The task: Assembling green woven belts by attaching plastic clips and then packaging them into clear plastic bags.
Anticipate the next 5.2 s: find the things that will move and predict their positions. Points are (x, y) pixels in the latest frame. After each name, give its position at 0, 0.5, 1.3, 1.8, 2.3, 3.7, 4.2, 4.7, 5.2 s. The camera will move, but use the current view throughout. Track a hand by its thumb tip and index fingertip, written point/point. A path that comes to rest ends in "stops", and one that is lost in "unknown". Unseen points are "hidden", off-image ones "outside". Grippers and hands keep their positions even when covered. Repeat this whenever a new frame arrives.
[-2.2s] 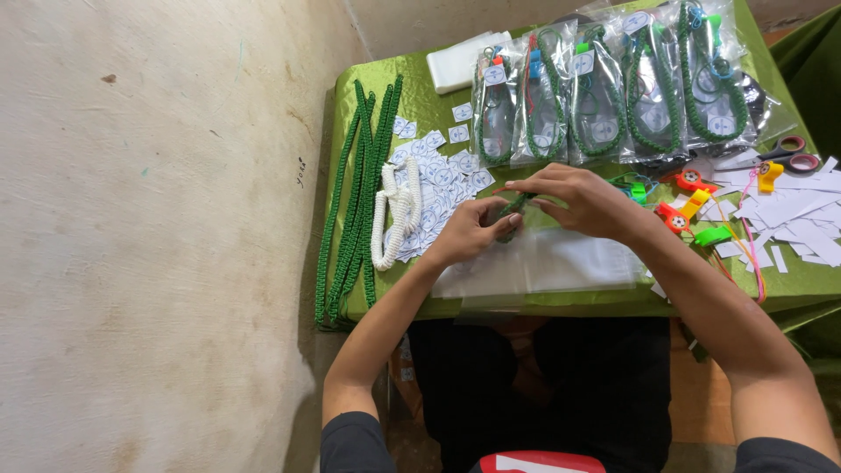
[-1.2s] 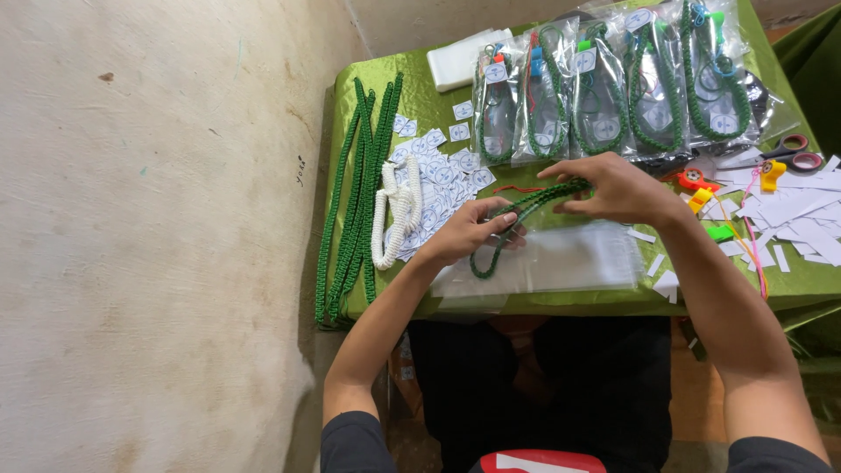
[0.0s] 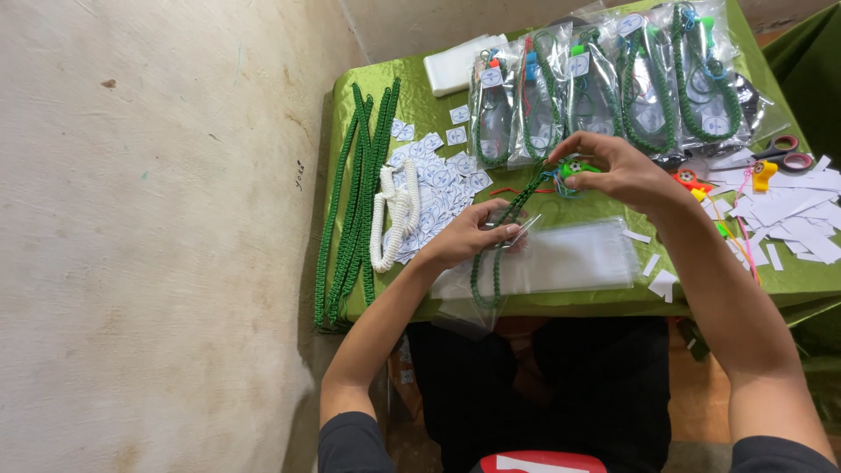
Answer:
green woven cord with green whistle: (509, 221) (499, 245) (496, 255) (495, 255) (497, 252) (492, 272) stops
clear plastic bag: (484, 279) (482, 289) (482, 295) (483, 295) (485, 291) (487, 285) (499, 272) stops
left hand: (519, 228)/(525, 213) (524, 228)/(529, 211) (527, 244)/(526, 212) (525, 241)/(524, 208) (520, 226)/(527, 205) (509, 211)/(516, 195) (520, 245)/(530, 200) (521, 251)/(534, 203) (521, 253)/(533, 201)
right hand: (565, 189)/(553, 164) (538, 198)/(530, 169) (526, 189)/(532, 173) (527, 189)/(528, 169) (534, 184)/(533, 167) (519, 225)/(523, 221) (556, 183)/(526, 155) (567, 160)/(555, 148) (542, 177)/(506, 174)

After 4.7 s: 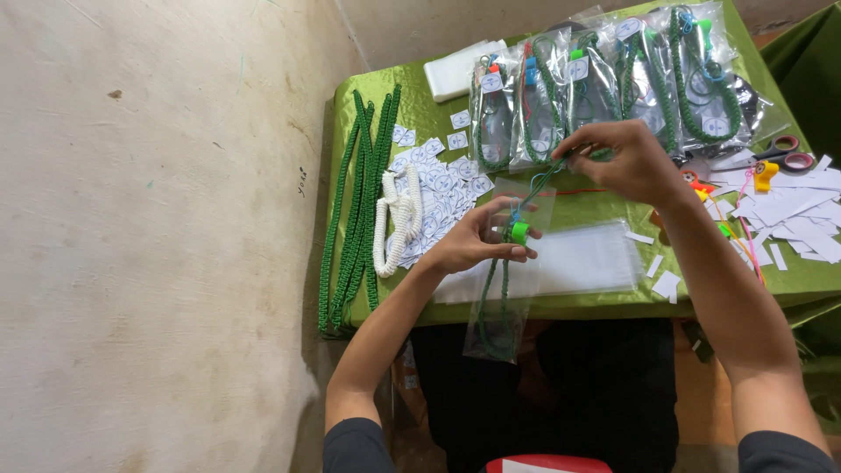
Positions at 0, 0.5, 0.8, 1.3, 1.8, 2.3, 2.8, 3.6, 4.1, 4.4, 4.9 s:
green woven cord with green whistle: (501, 268) (499, 271) (500, 270) (499, 270) (502, 271) (501, 270) (502, 269) (502, 267) (503, 254) (502, 244) (508, 256)
clear plastic bag: (505, 276) (501, 276) (501, 276) (501, 275) (503, 276) (503, 275) (504, 274) (506, 270) (508, 251) (509, 233) (518, 242)
left hand: (523, 253)/(535, 206) (523, 255)/(534, 203) (523, 257)/(534, 202) (523, 258)/(532, 199) (523, 256)/(529, 196) (525, 255)/(528, 196) (527, 252)/(528, 191) (521, 246)/(523, 186) (517, 241)/(514, 173) (512, 235)/(523, 195) (520, 254)/(537, 195)
right hand: (567, 163)/(555, 151) (542, 180)/(506, 177) (542, 180)/(509, 175) (519, 170)/(507, 166) (525, 195)/(507, 173) (506, 172)/(492, 166) (503, 170)/(487, 160) (509, 163)/(494, 142) (512, 172)/(512, 170) (524, 114)/(513, 108) (444, 185)/(446, 172)

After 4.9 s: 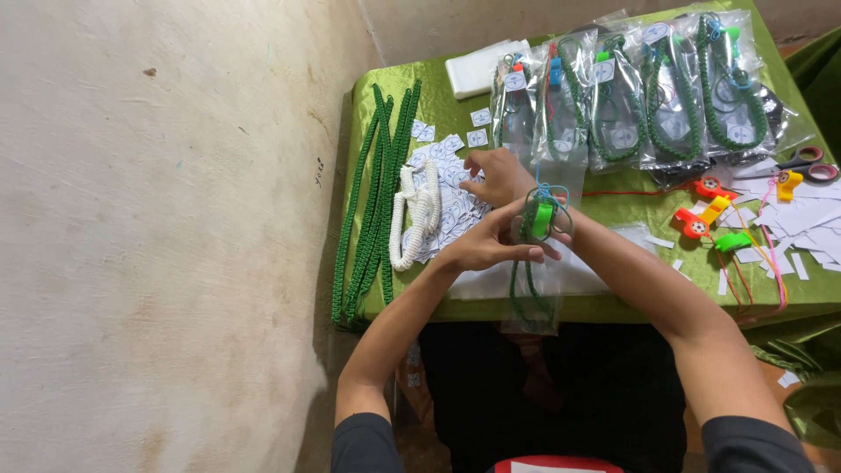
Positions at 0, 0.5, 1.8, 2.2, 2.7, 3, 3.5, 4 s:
small white paper label: hidden (476, 159) (551, 172) (544, 196) (536, 250) (543, 309) stops
left hand: (543, 254)/(563, 195) (539, 262)/(562, 195) (540, 261)/(558, 193) (539, 260)/(555, 194) (532, 254)/(549, 186) (516, 248)/(541, 186) (516, 211)/(540, 184) (512, 194)/(517, 175)
right hand: (462, 183)/(465, 170) (484, 161)/(478, 154) (542, 151)/(530, 148) (550, 176)/(537, 163) (540, 175)/(534, 177) (536, 175)/(532, 181) (547, 183)/(543, 129) (565, 187)/(570, 181)

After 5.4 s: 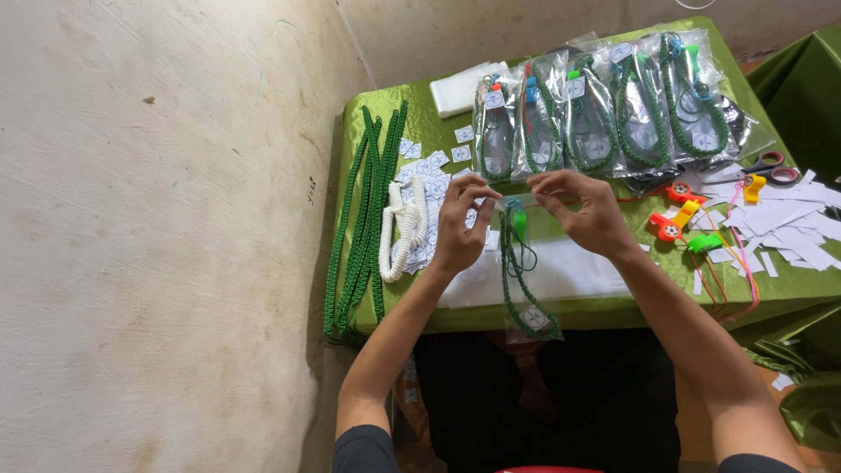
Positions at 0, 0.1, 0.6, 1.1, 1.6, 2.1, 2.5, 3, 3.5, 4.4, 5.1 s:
green woven cord with green whistle: (518, 264) (517, 264) (515, 264) (507, 258) (513, 251) (527, 191) (504, 140) (492, 131) (489, 130) (517, 126) (517, 126)
clear plastic bag: (526, 265) (524, 266) (522, 266) (515, 257) (521, 250) (532, 187) (506, 140) (495, 131) (490, 130) (519, 124) (519, 124)
small white paper label: (535, 318) (533, 317) (534, 316) (529, 305) (533, 297) (535, 237) (512, 182) (506, 168) (502, 166) hidden (500, 161)
left hand: (488, 197)/(498, 195) (488, 196)/(500, 194) (520, 226)/(516, 199) (508, 213)/(499, 183) (510, 218)/(500, 181) (523, 240)/(528, 210) (501, 205)/(481, 168) (511, 215)/(496, 173) (515, 218)/(499, 178) (516, 219)/(510, 179) (502, 202)/(488, 168)
right hand: (537, 199)/(533, 193) (536, 200)/(531, 195) (533, 195)/(529, 192) (517, 228)/(511, 188) (518, 237)/(512, 183) (533, 170)/(540, 121) (508, 118)/(510, 80) (500, 97)/(502, 74) (493, 115)/(505, 99) (516, 200)/(505, 173) (508, 185)/(503, 160)

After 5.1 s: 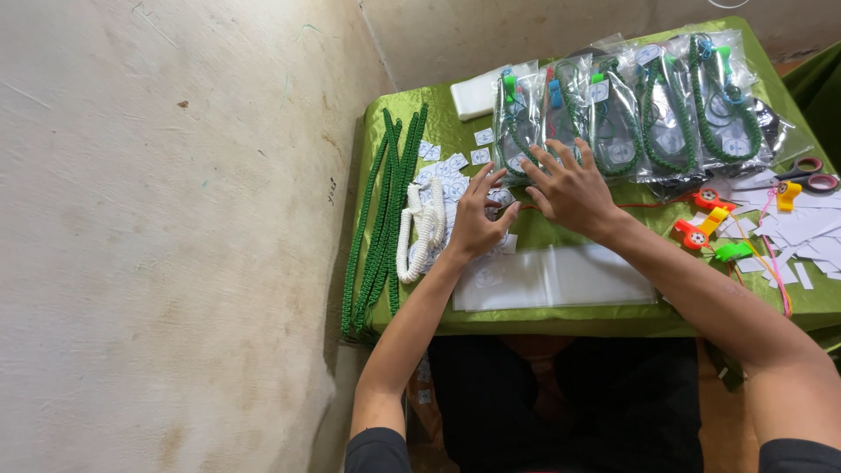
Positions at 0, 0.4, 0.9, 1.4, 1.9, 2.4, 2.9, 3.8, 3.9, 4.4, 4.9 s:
left hand: (520, 204)/(507, 170) (518, 203)/(503, 171) (503, 189)/(490, 165) (525, 154)/(513, 124) (556, 97)/(541, 64) (553, 101)/(539, 69) (552, 106)/(538, 70) (551, 109)/(537, 73) stops
right hand: (528, 187)/(523, 162) (527, 189)/(523, 161) (532, 185)/(528, 151) (542, 183)/(545, 144) (544, 190)/(549, 146) (542, 191)/(546, 146) (543, 191)/(543, 146) (546, 194)/(542, 145) (546, 194)/(542, 145) (548, 193)/(541, 152) (550, 192)/(541, 154)

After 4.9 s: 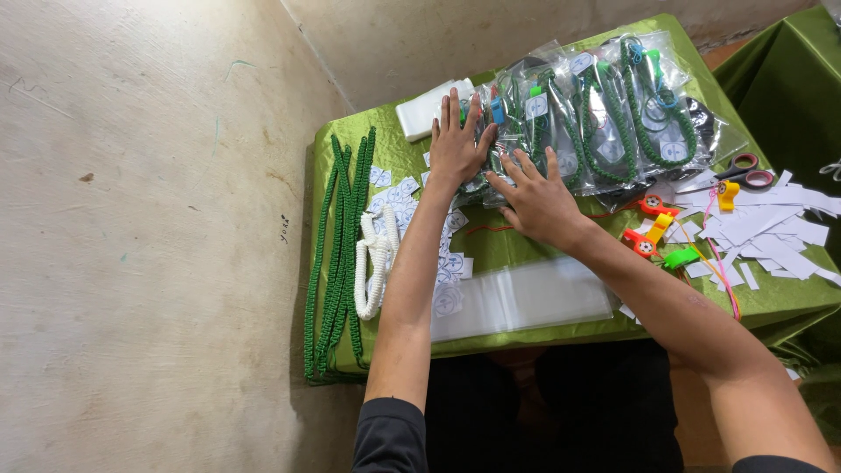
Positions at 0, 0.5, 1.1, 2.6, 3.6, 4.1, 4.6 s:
left hand: (494, 126)/(477, 94) (494, 126)/(477, 94) (494, 125)/(476, 93) (526, 118)/(513, 90) (536, 119)/(518, 89) (595, 110)/(575, 74) (592, 117)/(570, 84)
right hand: (501, 210)/(488, 173) (500, 213)/(482, 178) (499, 210)/(484, 182) (521, 188)/(510, 153) (535, 150)/(542, 121) (631, 103)/(646, 61) (598, 118)/(616, 79)

